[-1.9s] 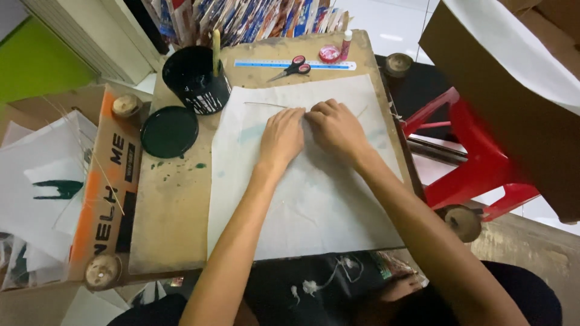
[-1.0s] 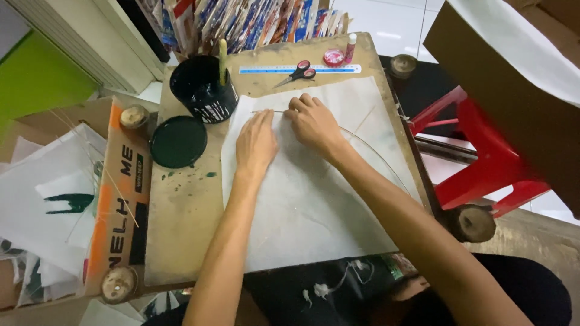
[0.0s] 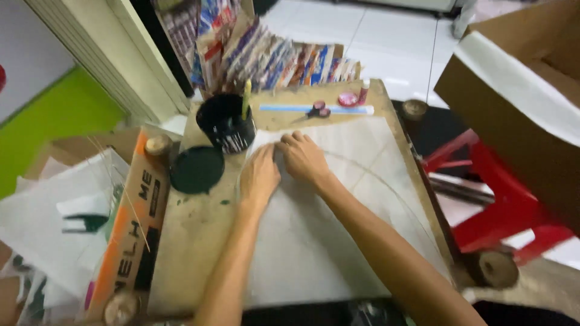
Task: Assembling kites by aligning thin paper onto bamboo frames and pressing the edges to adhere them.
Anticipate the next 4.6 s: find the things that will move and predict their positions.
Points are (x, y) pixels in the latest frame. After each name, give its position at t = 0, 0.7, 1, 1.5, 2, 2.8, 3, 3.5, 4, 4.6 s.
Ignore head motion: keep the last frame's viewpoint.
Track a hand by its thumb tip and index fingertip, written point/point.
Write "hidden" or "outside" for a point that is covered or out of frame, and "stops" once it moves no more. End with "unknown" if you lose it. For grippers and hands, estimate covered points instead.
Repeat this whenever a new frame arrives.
left hand: (272, 164)/(272, 145) (270, 167)/(262, 137) (269, 167)/(262, 137) (267, 168)/(262, 138) (304, 166)/(311, 147) (361, 190)/(371, 178) (361, 192)/(371, 179) (369, 173)/(369, 168) (384, 196)/(370, 181) (370, 277)/(366, 279)
right hand: (287, 151)/(281, 150) (278, 155)/(272, 148) (278, 157)/(272, 150) (284, 155)/(273, 147) (343, 165)/(333, 158) (387, 173)/(377, 172) (390, 172)/(379, 171) (382, 178)/(368, 166) (408, 177)/(384, 169) (380, 280)/(380, 284)

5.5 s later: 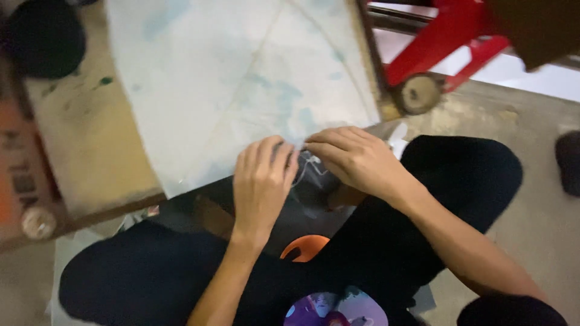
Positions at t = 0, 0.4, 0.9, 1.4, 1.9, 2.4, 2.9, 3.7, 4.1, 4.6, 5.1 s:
left hand: (295, 153)/(291, 148) (349, 141)/(350, 130) (350, 139)/(359, 123) (286, 176)/(281, 149) (232, 189)/(219, 167) (277, 157)/(274, 131) (354, 94)/(356, 68) (321, 50)/(308, 18) (310, 37)/(302, 3) (313, 36)/(305, 7) (305, 6)/outside
right hand: (319, 154)/(310, 149) (394, 121)/(380, 108) (392, 122)/(381, 113) (371, 128)/(357, 122) (372, 125)/(357, 124) (385, 122)/(369, 116) (384, 127)/(369, 117) (365, 89)/(360, 88) (346, 20)/(330, 11) (343, 17)/(331, 16) (350, 15)/(339, 11)

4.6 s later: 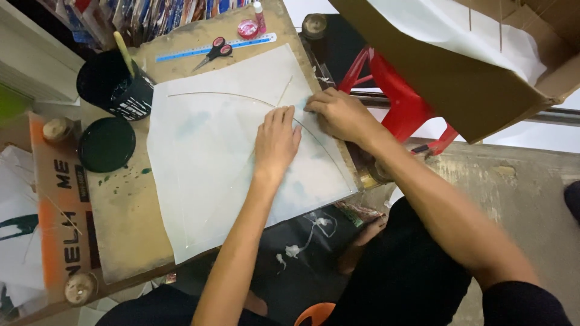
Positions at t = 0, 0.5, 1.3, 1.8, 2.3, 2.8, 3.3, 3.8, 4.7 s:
white paper kite with bamboo frame: (245, 149) (245, 149) (245, 149) (245, 149) (245, 149) (237, 148) (236, 149) (234, 155) (246, 177)
left hand: (299, 127)/(292, 108) (292, 108)/(289, 94) (247, 140)/(244, 138) (277, 84)/(272, 83) (290, 83)/(285, 82) (313, 105)/(309, 102) (309, 173)/(308, 170) (299, 205)/(296, 201) (220, 54)/(217, 49)
right hand: (320, 113)/(312, 113) (325, 112)/(316, 110) (244, 94)/(246, 92) (295, 70)/(292, 67) (297, 77)/(296, 71) (323, 103)/(324, 98) (322, 180)/(327, 174) (316, 209)/(316, 203) (226, 47)/(221, 46)

